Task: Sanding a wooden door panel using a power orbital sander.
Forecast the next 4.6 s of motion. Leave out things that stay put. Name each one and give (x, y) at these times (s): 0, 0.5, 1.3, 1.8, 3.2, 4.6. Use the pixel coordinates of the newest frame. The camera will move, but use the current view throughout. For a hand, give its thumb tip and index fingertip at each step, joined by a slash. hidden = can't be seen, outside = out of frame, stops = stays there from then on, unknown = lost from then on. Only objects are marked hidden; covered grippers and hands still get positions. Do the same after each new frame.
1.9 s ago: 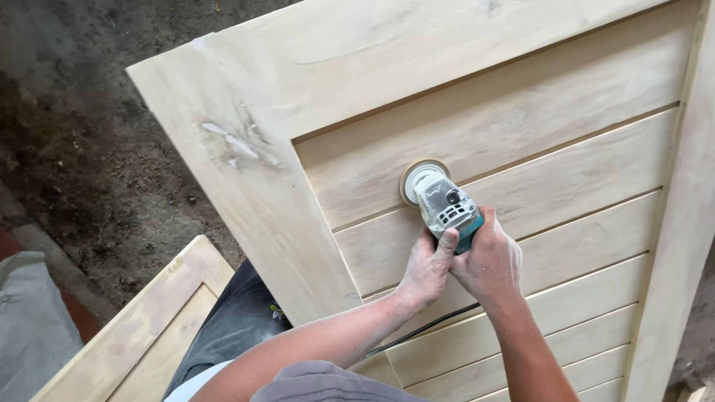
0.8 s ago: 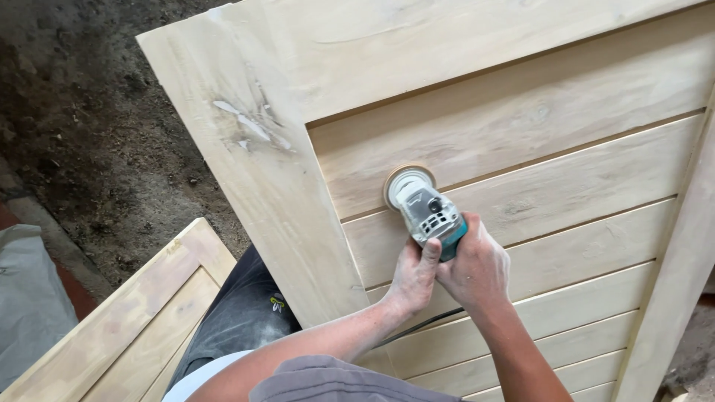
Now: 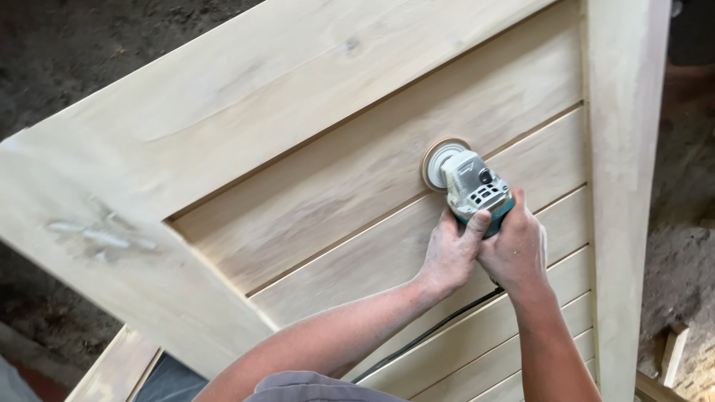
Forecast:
teal and silver corded power sander: (479, 194) (568, 146) (435, 179) (250, 275) (378, 193) (542, 111)
left hand: (487, 212)/(473, 197) (597, 170)/(541, 176) (454, 214)/(432, 195) (279, 303)/(279, 276) (394, 231)/(377, 208) (566, 135)/(516, 145)
right hand: (462, 215)/(500, 195) (547, 163)/(583, 140) (433, 198)/(455, 180) (271, 299)/(276, 264) (378, 218)/(400, 193) (548, 124)/(555, 115)

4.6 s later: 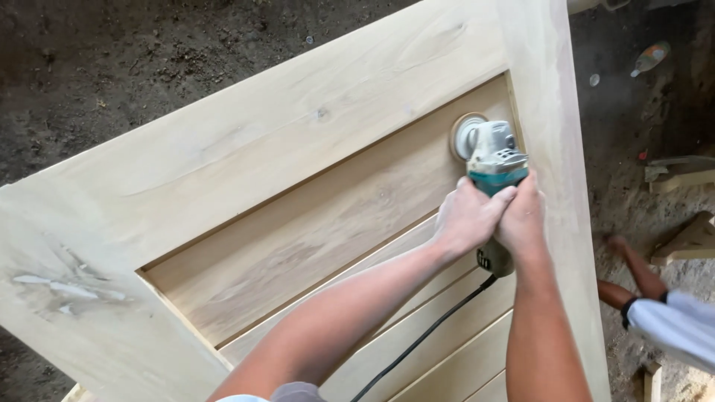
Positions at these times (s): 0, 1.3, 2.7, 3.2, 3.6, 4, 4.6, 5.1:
teal and silver corded power sander: (497, 168) (247, 376) outside outside outside (405, 388) (521, 345) (567, 306)
left hand: (515, 189)/(478, 196) outside/(255, 373) outside outside outside outside/(406, 390) (541, 384)/(510, 353) (587, 339)/(541, 321)
right hand: (503, 179)/(510, 172) outside/(270, 370) outside outside outside outside/(425, 386) (510, 363)/(536, 346) (577, 316)/(580, 305)

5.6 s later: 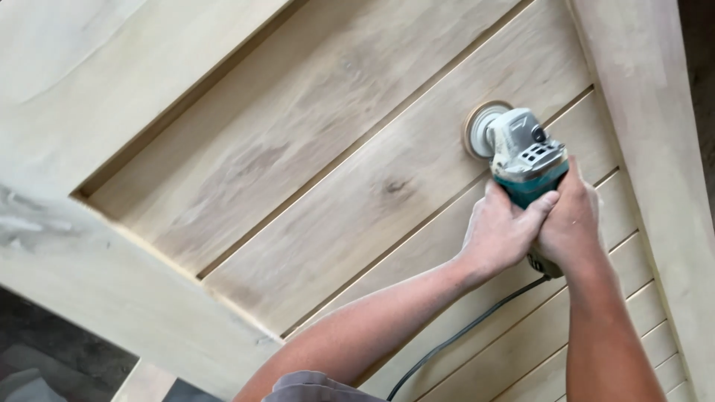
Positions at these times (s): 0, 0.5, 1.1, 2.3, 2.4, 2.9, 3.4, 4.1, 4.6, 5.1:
teal and silver corded power sander: (528, 164) (364, 238) (261, 314) (468, 191) (491, 176) (588, 117) (574, 101) (342, 229) (261, 300) (229, 280)
left hand: (554, 197)/(508, 187) (388, 274)/(376, 246) (289, 343)/(293, 314) (488, 225)/(463, 198) (514, 210)/(483, 188) (612, 146)/(551, 146) (603, 130)/(550, 129) (361, 270)/(355, 239) (272, 341)/(281, 304) (235, 322)/(249, 282)
right hand: (509, 192)/(544, 160) (374, 268)/(389, 233) (282, 344)/(278, 305) (453, 219)/(489, 191) (472, 205)/(511, 174) (590, 127)/(596, 111) (575, 113)/(586, 93) (342, 265)/(362, 231) (272, 334)/(282, 290) (241, 314)/(248, 270)

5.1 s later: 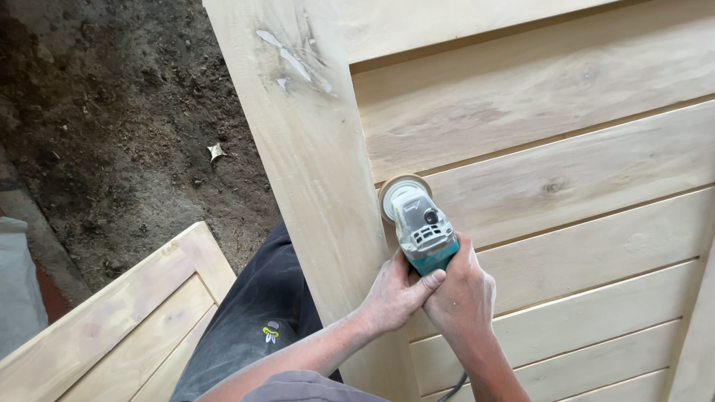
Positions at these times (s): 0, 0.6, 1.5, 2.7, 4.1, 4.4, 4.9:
teal and silver corded power sander: (427, 236) (443, 231) (652, 226) (627, 253) (423, 270) (460, 264) (576, 237)
left hand: (443, 273)/(431, 245) (464, 268)/(450, 241) (674, 263)/(630, 239) (665, 290)/(614, 260) (439, 303)/(421, 272) (482, 309)/(460, 274) (604, 272)/(566, 249)
right hand: (422, 268)/(451, 235) (441, 262)/(467, 230) (630, 249)/(670, 235) (591, 279)/(631, 260) (415, 305)/(444, 270) (454, 294)/(489, 269) (560, 267)/(596, 250)

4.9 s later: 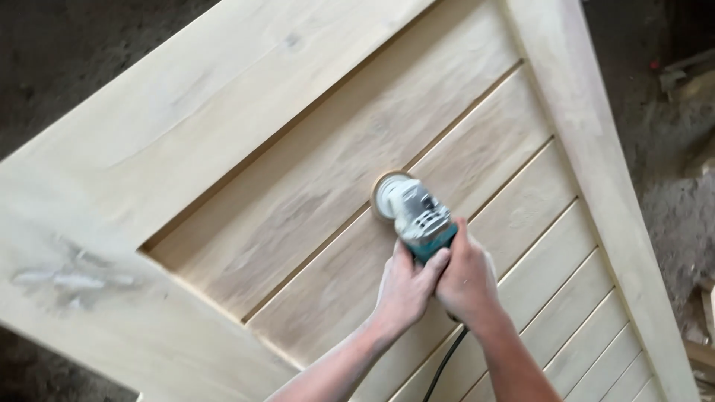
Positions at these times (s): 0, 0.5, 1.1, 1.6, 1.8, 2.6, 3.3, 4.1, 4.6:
teal and silver corded power sander: (423, 222) (430, 193) (282, 283) (265, 253) (244, 279) (282, 225) (268, 303) (491, 189) (582, 165)
left hand: (446, 251)/(424, 235) (446, 227)/(418, 217) (304, 306)/(312, 281) (283, 285)/(289, 260) (269, 302)/(277, 276) (290, 259)/(294, 227) (287, 329)/(291, 298) (512, 213)/(476, 198) (606, 181)/(546, 190)
right hand: (422, 255)/(446, 226) (431, 222)/(457, 204) (305, 312)/(306, 263) (286, 286)/(290, 241) (268, 308)/(272, 259) (298, 256)/(312, 214) (285, 338)/(293, 281) (482, 215)/(509, 189) (572, 184)/(594, 170)

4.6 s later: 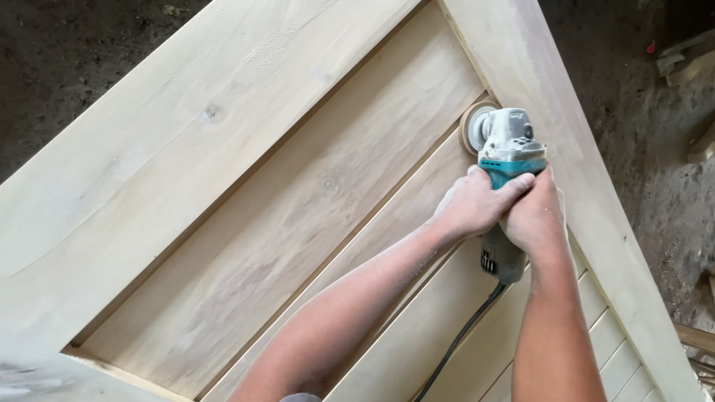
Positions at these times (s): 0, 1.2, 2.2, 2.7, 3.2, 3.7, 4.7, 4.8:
teal and silver corded power sander: (508, 161) (523, 211) (519, 177) (524, 199) (543, 238) (481, 290) outside outside
left hand: (530, 177)/(483, 190) (546, 233)/(503, 238) (545, 198)/(515, 197) (550, 220)/(521, 223) (570, 262)/(540, 258) (507, 320)/(477, 298) outside outside
right hand: (502, 183)/(522, 163) (518, 231)/(534, 216) (505, 198)/(531, 188) (521, 218)/(539, 204) (540, 255)/(555, 233) (487, 311)/(501, 286) outside outside

